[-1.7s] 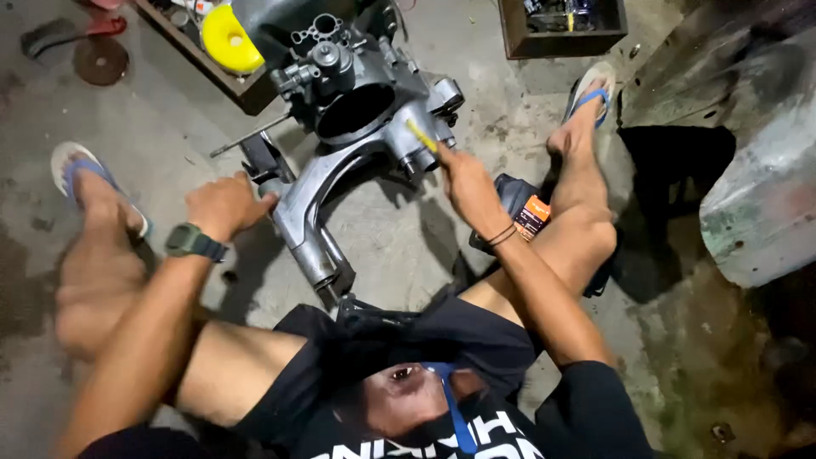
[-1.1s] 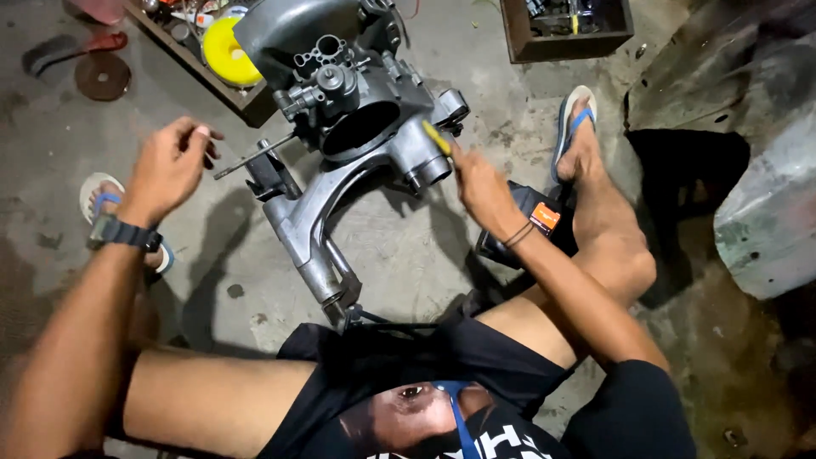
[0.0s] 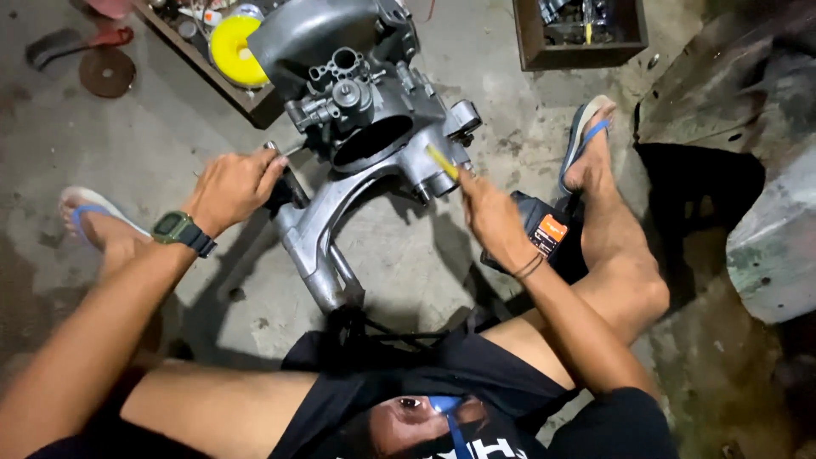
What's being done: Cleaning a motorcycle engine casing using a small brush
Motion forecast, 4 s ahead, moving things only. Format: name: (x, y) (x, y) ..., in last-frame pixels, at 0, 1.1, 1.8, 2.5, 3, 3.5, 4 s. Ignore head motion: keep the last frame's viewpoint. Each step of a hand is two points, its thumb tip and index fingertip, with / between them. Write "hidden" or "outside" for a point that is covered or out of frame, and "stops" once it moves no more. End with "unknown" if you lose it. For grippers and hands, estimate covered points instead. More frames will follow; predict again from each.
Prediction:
small yellow brush: (445, 164) (463, 163) (440, 182) (449, 174) (452, 175) (457, 166) (451, 168)
left hand: (283, 163)/(268, 172) (281, 159)/(274, 160) (283, 160)/(274, 171) (286, 157)/(281, 159) (282, 155)/(279, 157) (285, 155)/(279, 160) (286, 147)/(286, 150)
right hand: (466, 196)/(457, 174) (481, 195)/(474, 170) (460, 216)/(451, 188) (466, 205)/(459, 183) (467, 208)/(460, 183) (472, 195)/(468, 175) (467, 198)/(460, 178)

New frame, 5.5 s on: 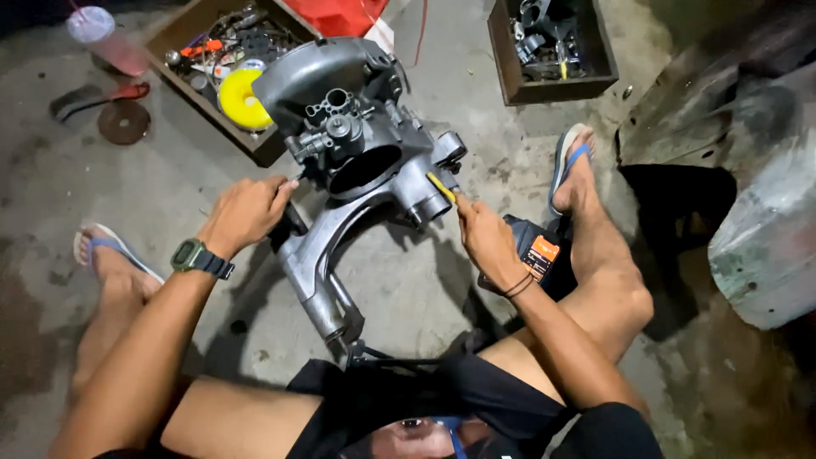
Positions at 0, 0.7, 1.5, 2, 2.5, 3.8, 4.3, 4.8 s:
small yellow brush: (445, 190) (427, 207) (443, 194) (435, 192) (424, 199) (428, 190) (425, 196) (440, 180)
right hand: (462, 217)/(455, 201) (448, 232)/(439, 215) (467, 224)/(454, 203) (453, 220)/(444, 204) (440, 215)/(440, 199) (446, 214)/(439, 201) (444, 222)/(434, 208) (458, 205)/(449, 188)

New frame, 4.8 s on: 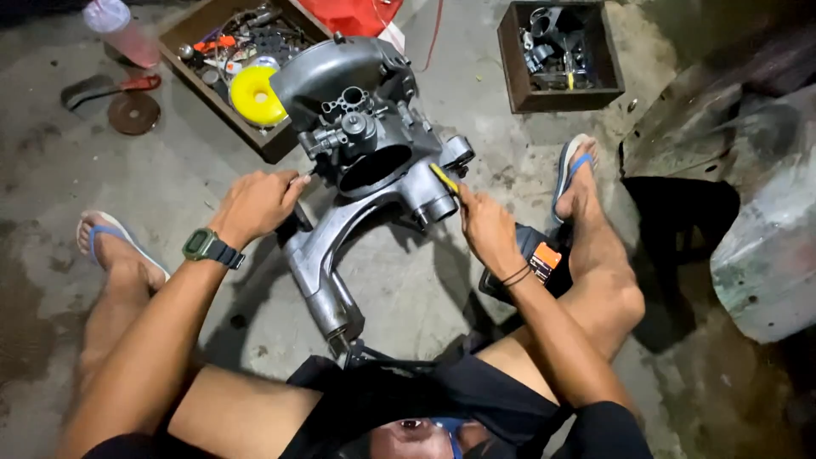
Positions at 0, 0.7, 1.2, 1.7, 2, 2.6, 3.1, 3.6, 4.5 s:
small yellow brush: (449, 182) (438, 192) (445, 188) (433, 197) (439, 200) (433, 203) (437, 201) (445, 183) (446, 182)
left hand: (307, 180)/(299, 180) (305, 179)/(298, 187) (304, 178)/(297, 186) (305, 177)/(298, 185) (306, 180)/(299, 181) (303, 176)/(298, 177) (337, 203)/(305, 181) (349, 194)/(305, 186) (351, 191)/(306, 179)
right hand: (465, 207)/(457, 190) (458, 218)/(448, 204) (461, 210)/(455, 195) (452, 225)/(444, 207) (459, 220)/(452, 205) (453, 227)/(446, 208) (459, 226)/(446, 207) (463, 207)/(454, 187) (463, 208)/(454, 193)

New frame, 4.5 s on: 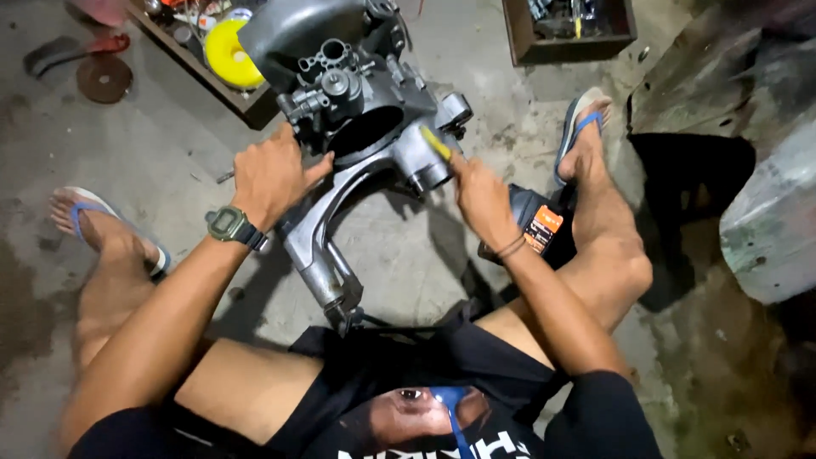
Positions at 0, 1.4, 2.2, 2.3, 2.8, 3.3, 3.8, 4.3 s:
small yellow brush: (440, 147) (425, 166) (439, 144) (427, 160) (438, 142) (415, 168) (439, 154) (433, 169)
right hand: (459, 174)/(448, 158) (449, 194)/(435, 174) (460, 174)/(450, 149) (449, 186)/(435, 168) (461, 171)/(451, 151) (441, 193)/(429, 175) (462, 182)/(451, 164) (458, 193)/(444, 175)

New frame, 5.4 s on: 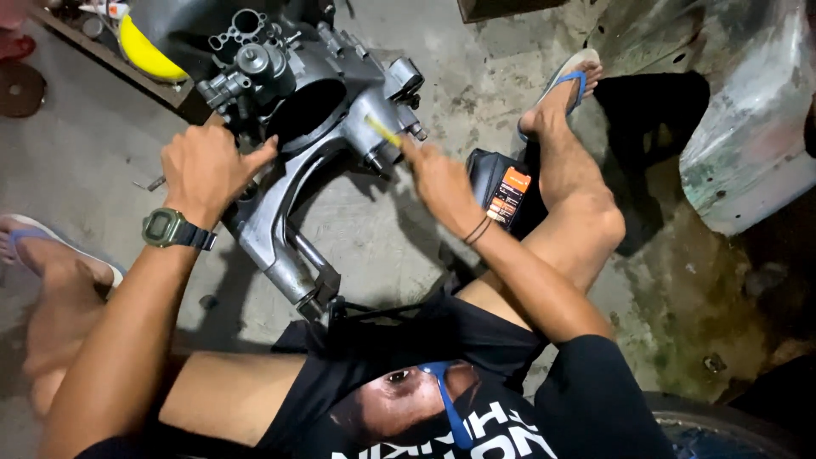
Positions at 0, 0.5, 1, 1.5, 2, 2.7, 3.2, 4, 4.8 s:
small yellow brush: (388, 135) (390, 124) (382, 144) (395, 126) (391, 135) (391, 119) (377, 141) (588, 60) (557, 168)
left hand: (279, 139)/(219, 160) (280, 141)/(221, 139) (277, 140)/(219, 147) (278, 139)/(217, 161) (280, 144)/(222, 142) (281, 144)/(211, 118) (279, 144)/(222, 116) (288, 146)/(224, 151) (283, 148)/(211, 139)
right hand: (420, 162)/(400, 144) (419, 151)/(403, 133) (412, 162)/(400, 143) (423, 146)/(412, 139) (415, 160)/(401, 142) (418, 143)/(404, 122) (411, 169)/(391, 147) (593, 86)/(589, 72) (521, 173)/(551, 182)

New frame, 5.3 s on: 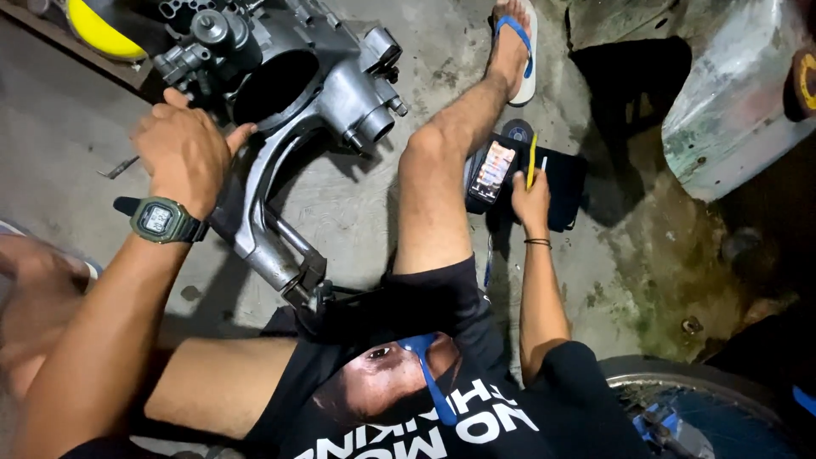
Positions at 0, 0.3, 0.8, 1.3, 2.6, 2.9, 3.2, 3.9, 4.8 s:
small yellow brush: (532, 163) (553, 107) (537, 160) (536, 100) (380, 93) (380, 99) (375, 108) (379, 109) (370, 118)
left hand: (252, 125)/(175, 123) (255, 124)/(184, 124) (250, 132)/(170, 90) (256, 127)/(173, 95) (253, 128)/(171, 85) (254, 130)/(171, 88) (254, 128)/(170, 84) (253, 129)/(167, 95) (253, 127)/(167, 87)
right hand: (518, 173)/(526, 171) (545, 122)/(549, 112) (504, 172)/(532, 175) (539, 130)/(538, 118) (396, 118)/(395, 105) (395, 122)/(395, 112) (393, 127)/(388, 130) (394, 129)/(391, 123) (389, 141)/(387, 133)

